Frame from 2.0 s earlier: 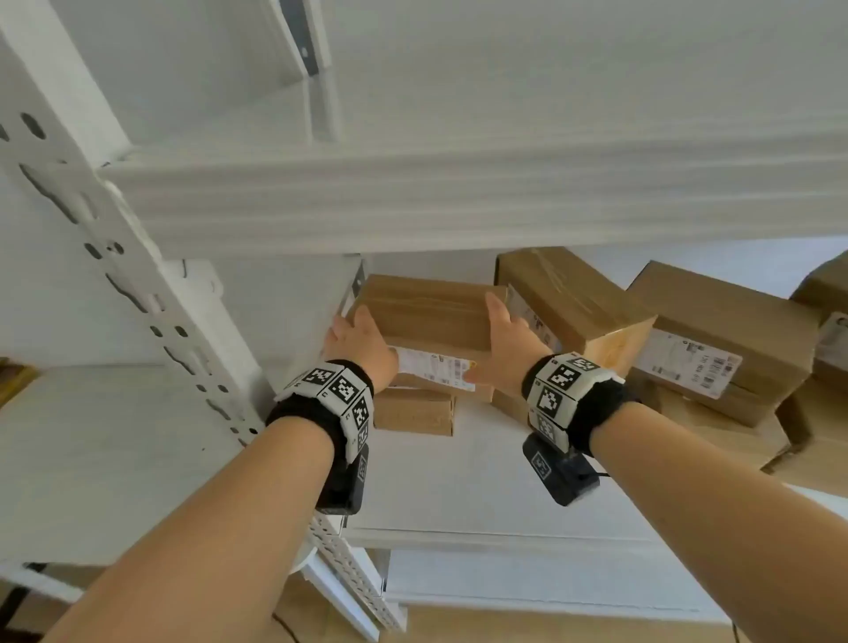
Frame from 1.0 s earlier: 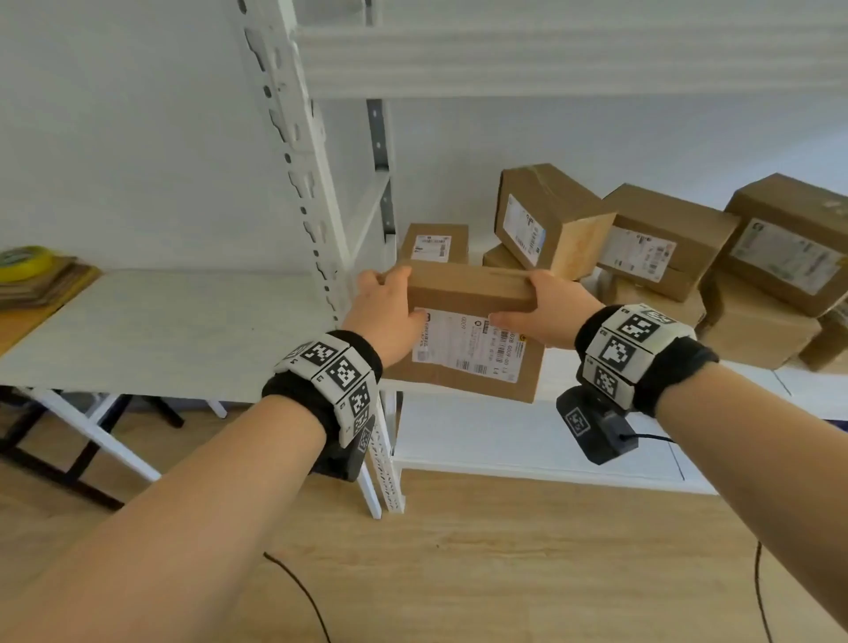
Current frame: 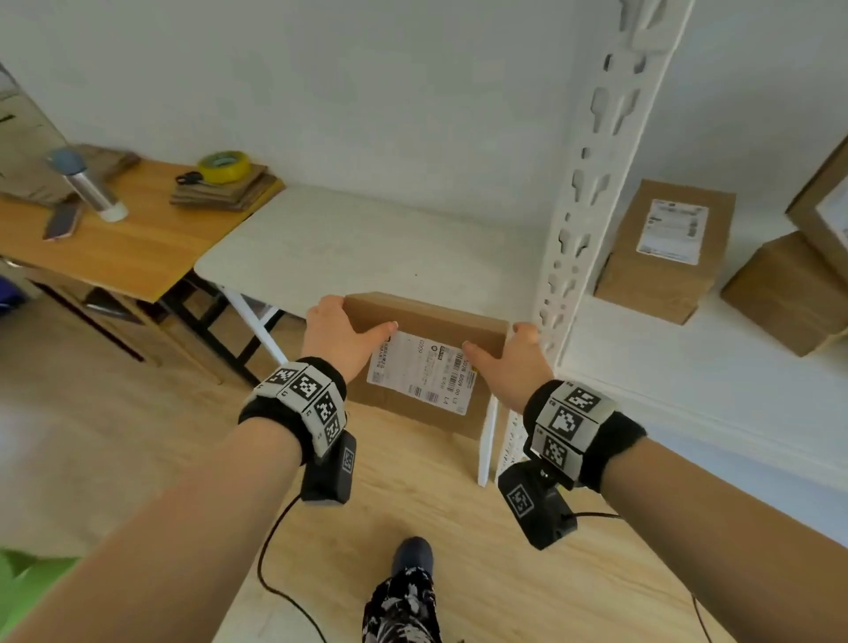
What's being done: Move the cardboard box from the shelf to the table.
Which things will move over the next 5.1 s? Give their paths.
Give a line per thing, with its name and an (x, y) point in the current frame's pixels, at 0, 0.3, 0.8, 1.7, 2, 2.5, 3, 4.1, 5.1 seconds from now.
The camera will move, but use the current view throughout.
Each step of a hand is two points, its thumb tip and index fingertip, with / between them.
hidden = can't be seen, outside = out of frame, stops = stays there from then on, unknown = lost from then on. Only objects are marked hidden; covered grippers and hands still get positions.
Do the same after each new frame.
cardboard box with yellow-marked label: (424, 363) (412, 314) (449, 249) (467, 219) stops
cardboard box with white barcode label: (666, 249) (666, 249) (666, 249) (666, 249) (666, 249) (666, 249) (683, 230) (678, 450) (371, 355)
left hand: (394, 323)/(345, 303) (387, 288)/(366, 269) (414, 247)/(396, 233) (429, 279)/(437, 277) (504, 336)/(511, 332) (666, 318)/(658, 291) (636, 272)/(605, 237) (639, 463)/(603, 438) (349, 382)/(347, 395)
right hand: (467, 341)/(507, 330) (447, 296)/(471, 293) (458, 265)/(482, 269) (466, 312)/(462, 309) (581, 359)/(568, 355) (731, 334)/(722, 325) (700, 300)/(708, 258) (692, 489)/(739, 492) (390, 380)/(425, 348)

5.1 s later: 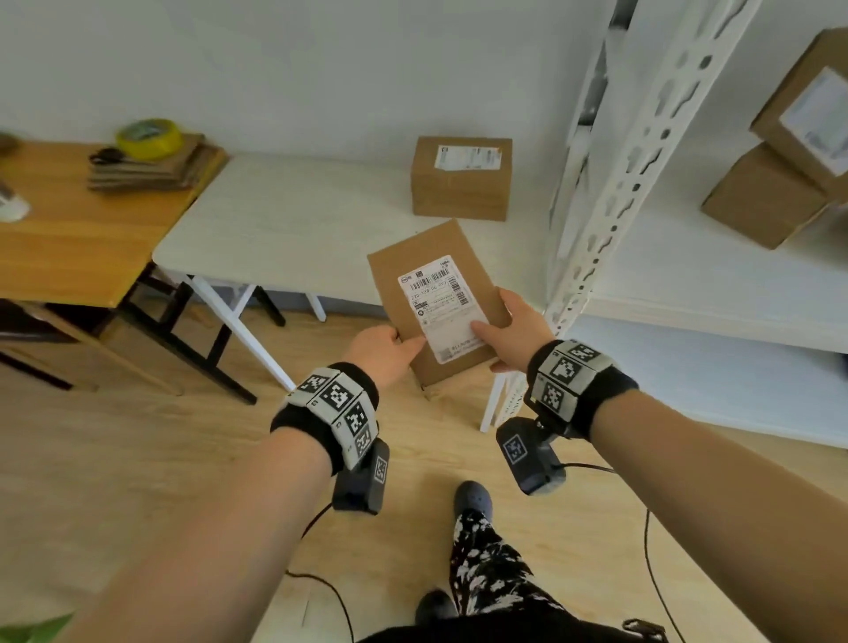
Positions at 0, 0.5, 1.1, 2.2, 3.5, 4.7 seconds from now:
cardboard box with white barcode label: (439, 304) (428, 217) (462, 207) (448, 215) stops
tall taped cardboard box: (808, 113) (808, 113) (808, 113) (808, 113) (776, 160) (492, 250)
left hand: (426, 333)/(417, 349) (445, 247)/(443, 248) (420, 218)/(417, 210) (731, 201)/(734, 193) outside (509, 247)/(497, 270)
right hand: (470, 322)/(488, 288) (469, 240)/(502, 217) (485, 237)/(505, 206) (791, 228)/(774, 218) outside (539, 270)/(584, 233)

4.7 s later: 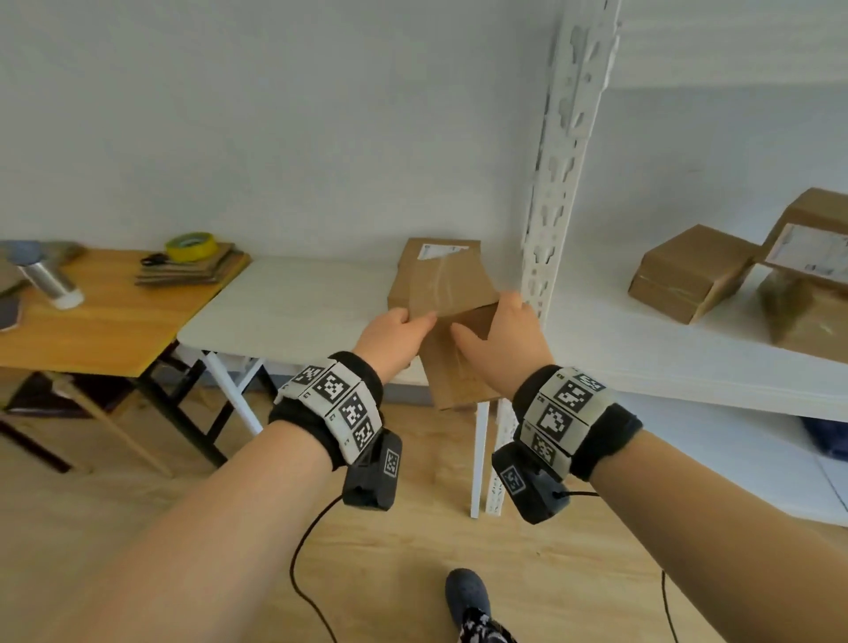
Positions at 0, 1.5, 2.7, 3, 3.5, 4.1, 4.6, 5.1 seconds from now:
tall taped cardboard box: (453, 325) (444, 229) stops
small plain cardboard box: (693, 272) (693, 272) (693, 272) (693, 272) (680, 266) (660, 294) (654, 361) (502, 393)
left hand: (435, 308)/(432, 326) (429, 245)/(430, 242) (694, 272)/(692, 275) (696, 270)/(690, 263) (660, 270)/(641, 252) (693, 312)/(639, 274) (664, 364)/(629, 308) (504, 398)/(473, 339)
right hand: (454, 323)/(491, 301) (450, 267)/(461, 240) (747, 293)/(742, 274) (743, 282)/(744, 272) (702, 290)/(694, 261) (715, 312)/(706, 281) (700, 352)/(706, 326) (532, 383)/(536, 364)

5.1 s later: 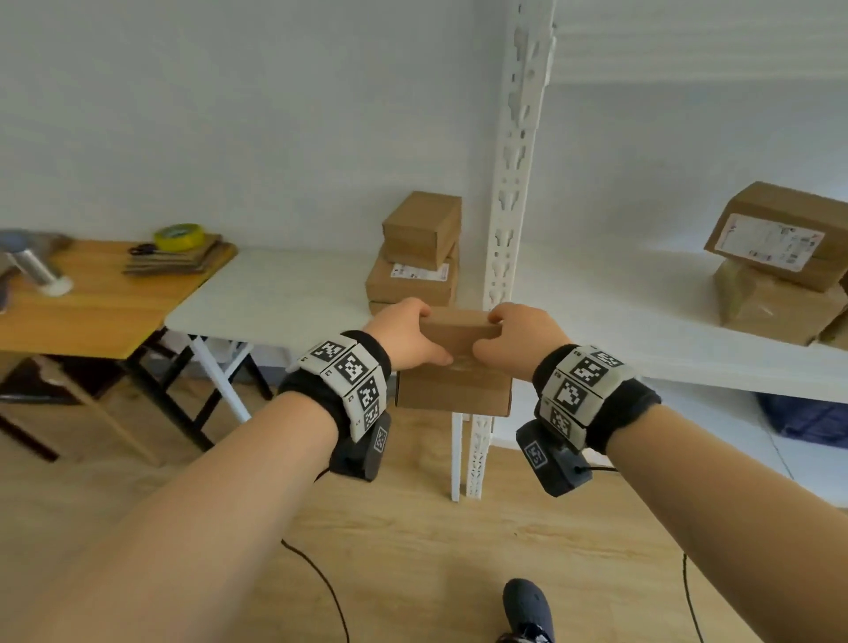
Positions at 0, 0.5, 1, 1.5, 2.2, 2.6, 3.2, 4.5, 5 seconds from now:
small plain cardboard box: (456, 358) (330, 329) (316, 284) (349, 241) (347, 253) stops
cardboard box with red-marked label: (782, 235) (782, 235) (782, 235) (782, 235) (782, 235) (782, 235) (782, 235) (791, 218) (803, 219)
left hand: (453, 358)/(430, 309) (324, 346)/(303, 307) (303, 309)/(294, 285) (327, 260)/(327, 247) (327, 226)/(334, 223) (370, 219)/(387, 221) (666, 203)/(673, 208) (762, 191)/(739, 186) (774, 185)/(747, 180)
right hand: (477, 343)/(483, 329) (352, 332)/(353, 313) (332, 295)/(329, 286) (347, 265)/(353, 255) (347, 235)/(346, 231) (409, 223)/(397, 221) (740, 217)/(707, 212) (837, 213)/outside outside

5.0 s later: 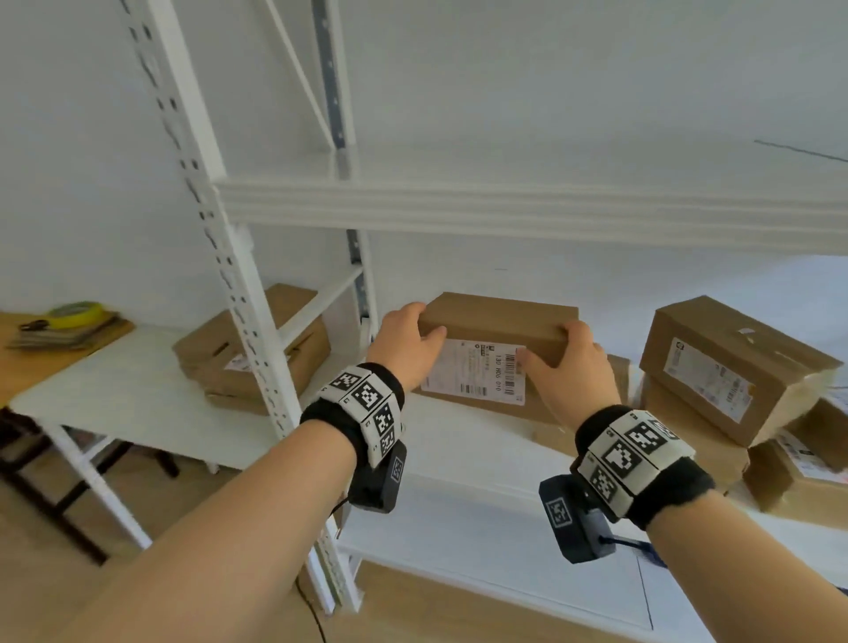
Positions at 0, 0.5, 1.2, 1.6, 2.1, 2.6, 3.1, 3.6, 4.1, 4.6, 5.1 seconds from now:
cardboard box with red-marked label: (493, 353) (320, 409) (128, 389) (136, 319) (197, 296) (220, 298) stops
left hand: (443, 321)/(436, 312) (225, 373)/(221, 355) (25, 369)/(31, 369) (72, 301)/(75, 307) (152, 280)/(159, 285) (187, 279)/(196, 274) (176, 275)/(188, 276) (131, 277)/(149, 276) (175, 335)/(198, 337) (430, 374)/(444, 384) (527, 386)/(535, 377)
right hand: (521, 347)/(557, 322) (305, 381)/(344, 377) (104, 363)/(145, 355) (140, 313)/(160, 309) (197, 285)/(212, 281) (225, 279)/(230, 278) (209, 279)/(208, 281) (168, 285)/(165, 284) (221, 359)/(217, 356) (506, 423)/(497, 417) (594, 418)/(604, 409)

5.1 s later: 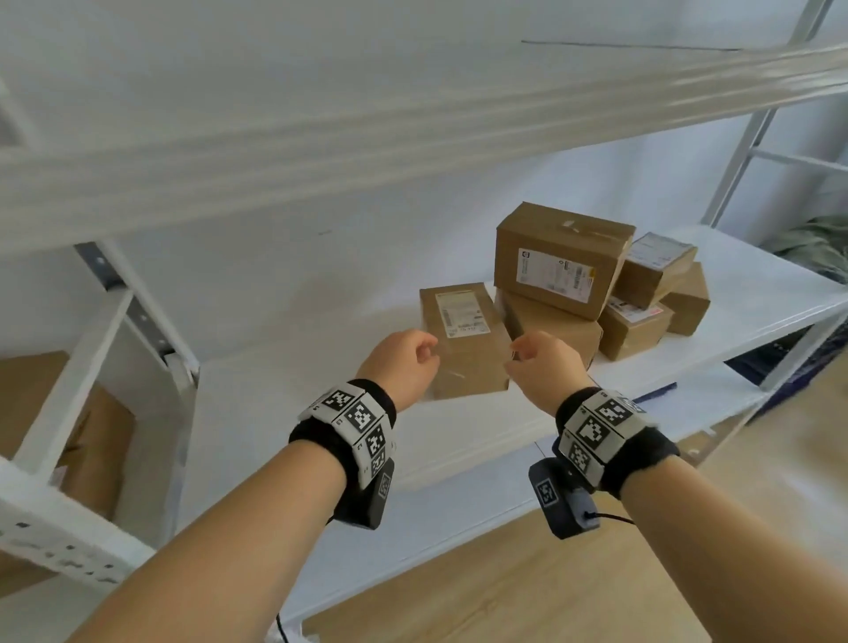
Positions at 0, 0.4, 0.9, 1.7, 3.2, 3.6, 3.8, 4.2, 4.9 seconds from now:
cardboard box with yellowish label: (464, 338) (462, 329) (467, 343) (319, 529) outside outside outside stops
left hand: (434, 355)/(434, 340) (445, 349)/(437, 338) (459, 362)/(449, 352) (298, 559)/(268, 552) outside outside outside outside (73, 567)/(133, 549)
right hand: (510, 357)/(510, 343) (484, 354)/(494, 330) (499, 361)/(499, 322) (328, 543)/(332, 466) outside outside outside outside (209, 598)/(215, 590)

